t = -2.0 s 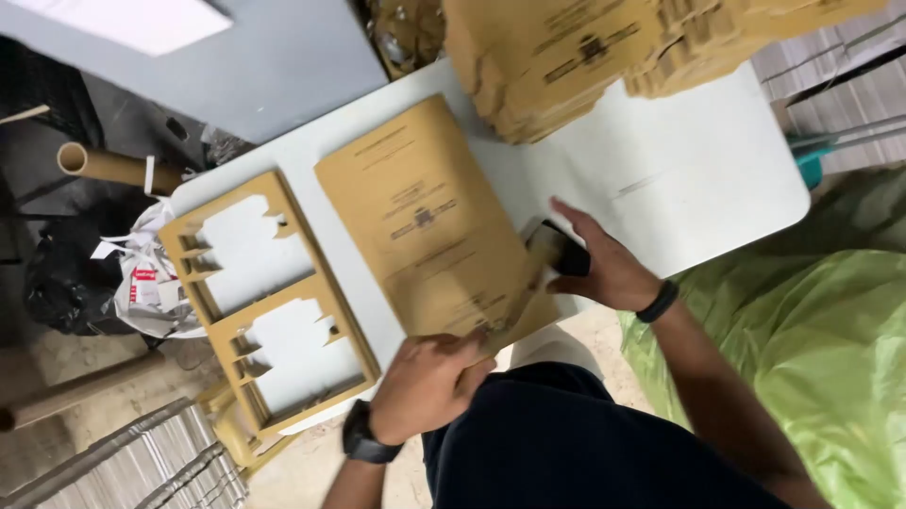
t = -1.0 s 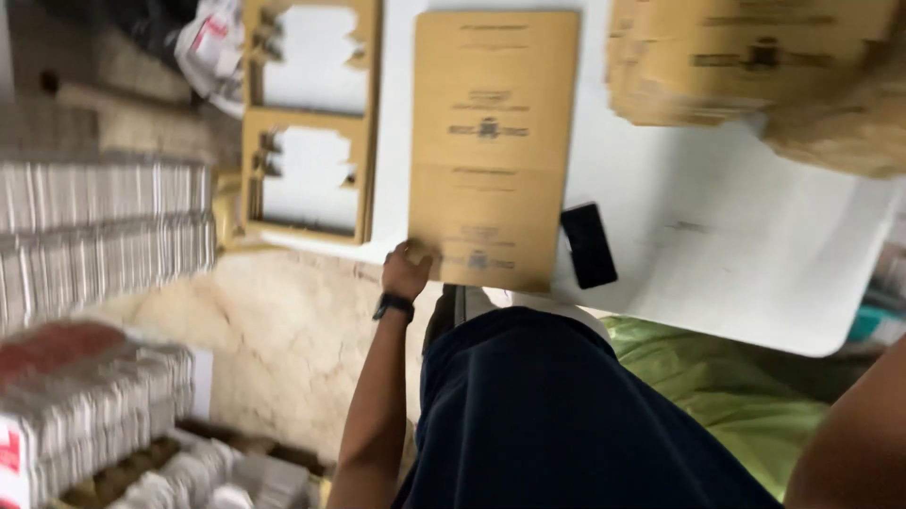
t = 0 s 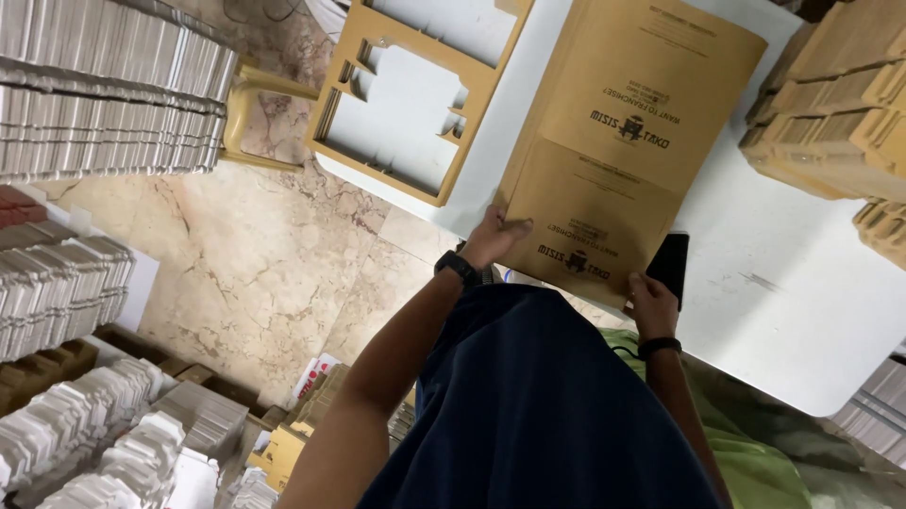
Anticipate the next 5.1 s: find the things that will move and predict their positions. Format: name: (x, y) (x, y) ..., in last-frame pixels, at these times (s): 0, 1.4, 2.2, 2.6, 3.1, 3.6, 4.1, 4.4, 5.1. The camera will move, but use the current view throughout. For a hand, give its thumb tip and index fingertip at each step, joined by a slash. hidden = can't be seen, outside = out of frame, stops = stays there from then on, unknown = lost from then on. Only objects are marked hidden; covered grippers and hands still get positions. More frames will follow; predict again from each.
bunch of printed brown die-cut cardboard sheets: (623, 148) (626, 158) (638, 129) (623, 158) (631, 152) (624, 160) (609, 171) stops
left hand: (540, 222)/(517, 213) (568, 172)/(551, 188) (585, 93)/(562, 97) (565, 131)/(557, 135) (536, 188)/(551, 142) (551, 222)/(538, 203) (511, 244)/(502, 224) (509, 246)/(494, 238) (506, 238)/(490, 239)
right hand: (629, 274)/(641, 277) (679, 261)/(721, 229) (718, 117)/(706, 140) (695, 159)/(690, 178) (683, 231)/(697, 219) (648, 268)/(658, 257) (626, 285)/(653, 270) (626, 285)/(652, 272) (634, 282)/(651, 274)

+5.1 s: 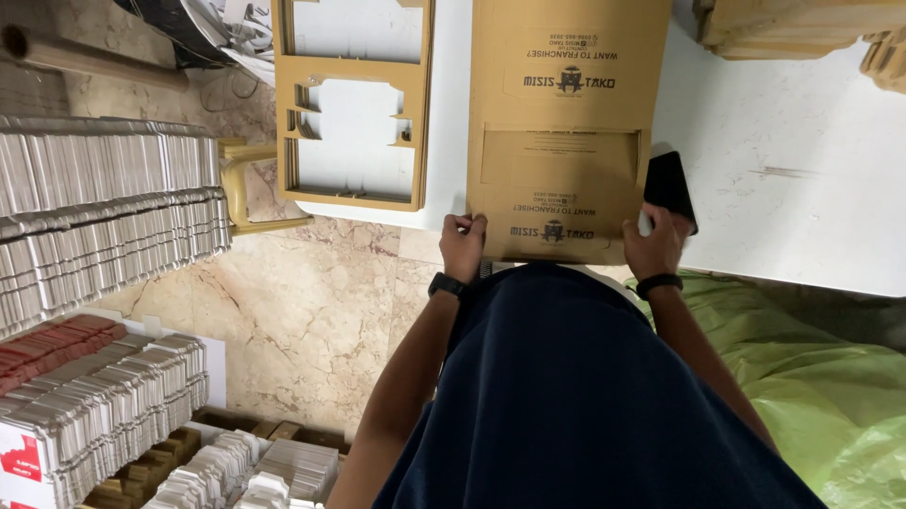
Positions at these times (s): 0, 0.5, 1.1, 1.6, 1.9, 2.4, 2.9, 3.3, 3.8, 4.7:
left hand: (481, 218)/(469, 224) (501, 189)/(471, 193) (486, 173)/(470, 167) (486, 162)/(473, 162) (488, 167)/(474, 168) (491, 216)/(473, 221) (495, 229)/(478, 235) (486, 202)/(486, 213) (510, 211)/(495, 201) (490, 232)/(479, 228)
right hand: (629, 218)/(646, 204) (650, 184)/(653, 171) (625, 155)/(650, 150) (638, 155)/(649, 152) (636, 155)/(650, 149) (623, 213)/(639, 208) (632, 215)/(649, 212) (631, 204)/(633, 205) (620, 215)/(631, 217) (499, 230)/(520, 245)

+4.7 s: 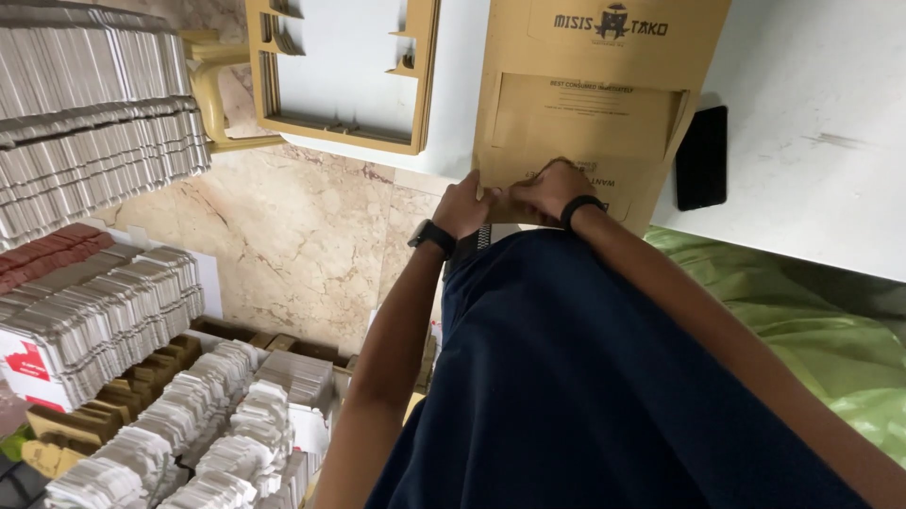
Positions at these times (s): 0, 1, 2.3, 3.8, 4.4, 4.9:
left hand: (499, 189)/(486, 180) (525, 185)/(499, 183) (511, 143)/(485, 168) (503, 156)/(487, 172) (515, 150)/(491, 155) (510, 132)/(491, 128)
right hand: (509, 192)/(530, 211) (532, 184)/(540, 198) (506, 158)/(532, 180) (523, 162)/(524, 173) (516, 158)/(534, 166) (525, 175)/(532, 180)

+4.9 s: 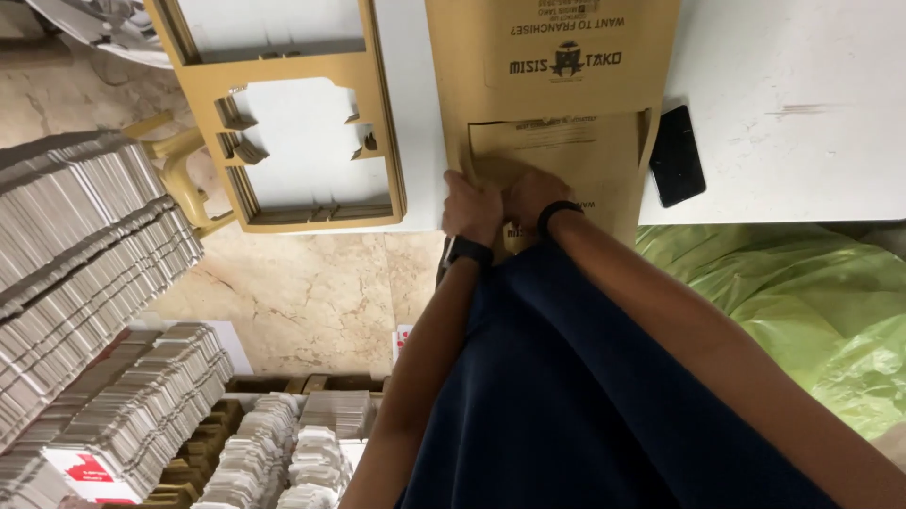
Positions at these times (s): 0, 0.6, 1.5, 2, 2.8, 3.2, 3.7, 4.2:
left hand: (485, 189)/(466, 187) (501, 195)/(485, 196) (509, 252)/(479, 215) (543, 218)/(507, 168) (620, 209)/(586, 122) (625, 205)/(589, 117) (621, 200)/(574, 113) (622, 195)/(579, 113)
right hand: (509, 220)/(517, 221) (514, 201)/(518, 205) (627, 215)/(643, 222) (608, 219)/(598, 218) (614, 218)/(617, 226) (620, 214)/(627, 203) (616, 207)/(624, 193) (620, 204)/(625, 189)

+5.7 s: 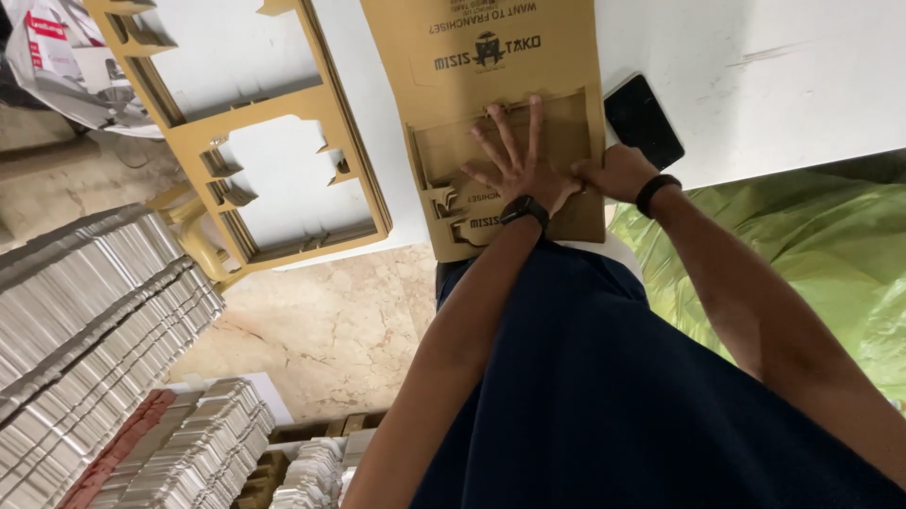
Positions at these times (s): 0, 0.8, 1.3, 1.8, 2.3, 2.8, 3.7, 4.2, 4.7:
left hand: (586, 176)/(532, 99) (583, 175)/(528, 101) (527, 199)/(548, 119) (573, 207)/(552, 122) (569, 203)/(560, 113) (568, 199)/(561, 115) (559, 180)/(525, 102) (532, 168)/(526, 98) (567, 167)/(515, 103)
right hand: (572, 162)/(600, 185) (573, 171)/(607, 191) (579, 207)/(581, 218) (574, 199)/(571, 195) (571, 193)/(565, 205) (593, 195)/(595, 207) (576, 165)/(600, 186) (564, 160)/(597, 179) (557, 164)/(603, 183)

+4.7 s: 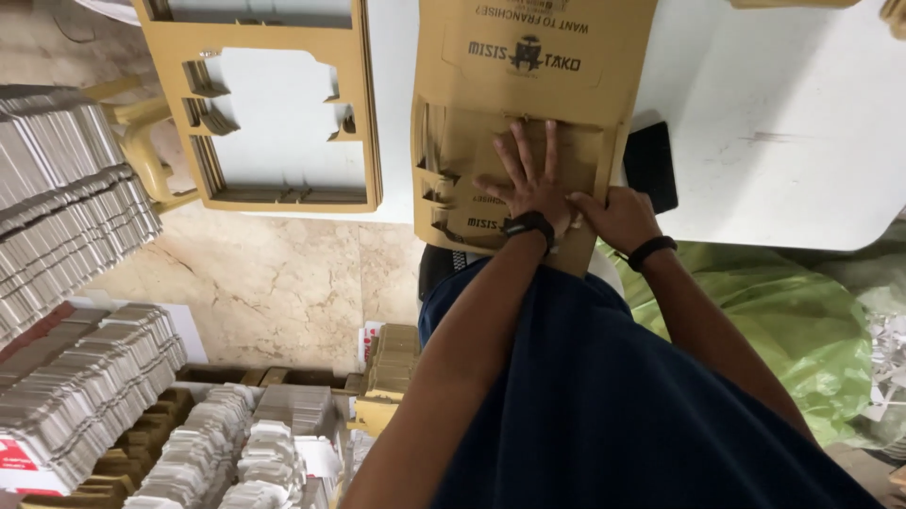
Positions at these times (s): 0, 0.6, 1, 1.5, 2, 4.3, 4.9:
bunch of printed brown die-cut cardboard sheets: (524, 99) (534, 104) (532, 112) (528, 115) (544, 112) hidden outside
left hand: (577, 199)/(550, 124) (582, 199)/(551, 123) (571, 203)/(547, 125) (525, 273)/(521, 265) (550, 260)/(542, 248) unknown
right hand: (572, 195)/(608, 225) (600, 175)/(596, 198) (601, 180)/(599, 208) (607, 184)/(591, 199) (549, 248)/(539, 241) (615, 257)/(652, 200) (665, 255)/(680, 240)

